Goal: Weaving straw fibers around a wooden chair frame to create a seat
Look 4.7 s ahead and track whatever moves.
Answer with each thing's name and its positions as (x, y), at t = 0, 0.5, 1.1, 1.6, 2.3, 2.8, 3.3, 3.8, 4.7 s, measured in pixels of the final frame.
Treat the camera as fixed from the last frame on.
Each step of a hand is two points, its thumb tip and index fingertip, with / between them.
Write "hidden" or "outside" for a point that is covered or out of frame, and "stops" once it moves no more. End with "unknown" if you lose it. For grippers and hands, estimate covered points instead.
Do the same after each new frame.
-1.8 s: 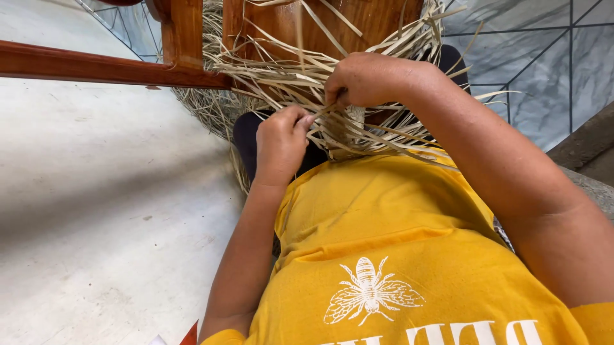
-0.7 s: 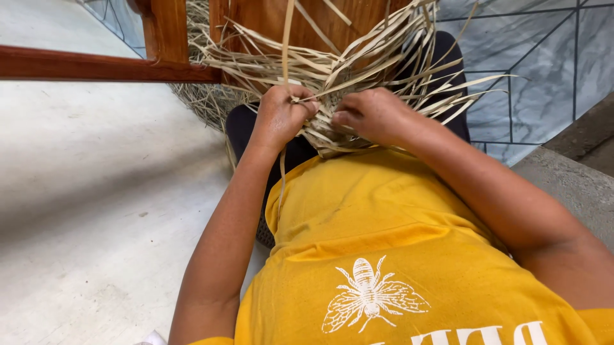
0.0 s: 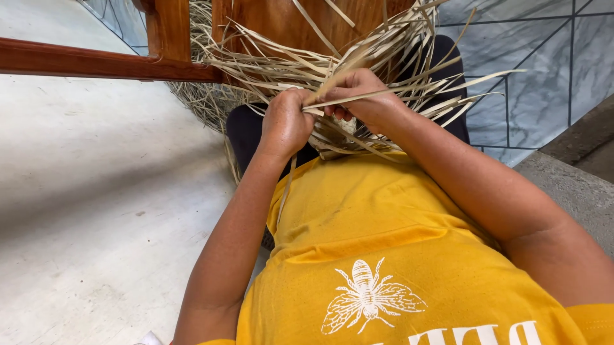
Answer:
partly woven straw piece with loose ends: (336, 127) (341, 114) (337, 126) (335, 123) (340, 124) (338, 124) (332, 120) (334, 125) (338, 128)
left hand: (316, 113)/(318, 107) (319, 108)/(317, 103) (310, 111)/(315, 108) (314, 109)/(316, 115) (321, 114)/(321, 114) (303, 127)/(296, 135) (276, 162)/(281, 153) (288, 118)/(286, 121) (297, 123)/(303, 132)
right hand: (325, 94)/(326, 98) (353, 29)/(336, 34) (325, 96)/(327, 96) (343, 118)/(348, 122) (343, 95)/(307, 68) (333, 105)/(289, 71) (330, 98)/(302, 51) (333, 107)/(296, 69) (326, 105)/(297, 62)

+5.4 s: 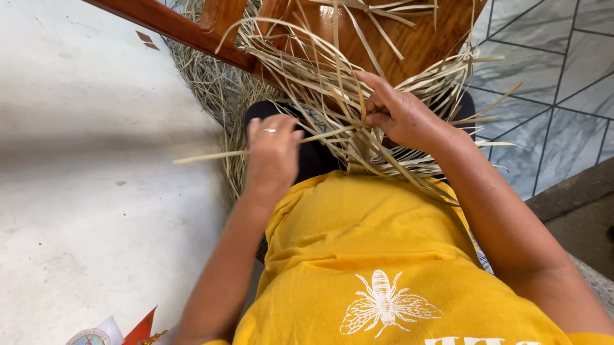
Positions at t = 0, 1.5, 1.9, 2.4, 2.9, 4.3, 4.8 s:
partly woven straw piece with loose ends: (365, 142) (380, 118) stops
single long straw strip: hidden hidden hidden hidden (381, 24) (422, 32) (528, 45)
left hand: (300, 133)/(296, 121) (282, 177)/(258, 162) (282, 178)/(260, 166) (283, 186)/(261, 167) (271, 184)/(259, 170) outside outside
right hand: (368, 120)/(357, 70) (488, 7)/(480, 1) (442, 26)/(443, 30) (489, 46)/(490, 36) (413, 45)/(416, 40) (440, 54)/(440, 46) (600, 99)/(606, 87)

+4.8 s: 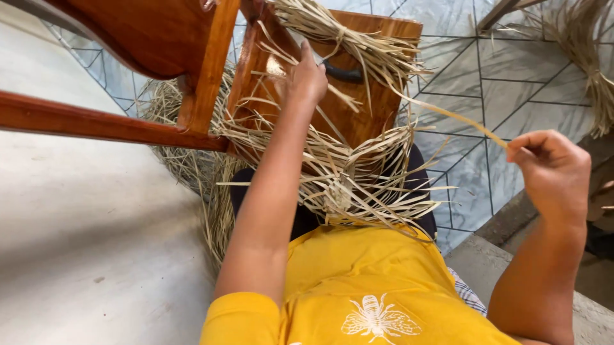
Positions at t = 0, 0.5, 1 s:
single long straw strip: (449, 115) (433, 147) (329, 145)
left hand: (320, 54)/(298, 42) (402, 144)/(396, 143) (399, 193)/(412, 180)
right hand: (512, 152)/(513, 145) (495, 161)/(496, 160) (422, 190)/(430, 178)

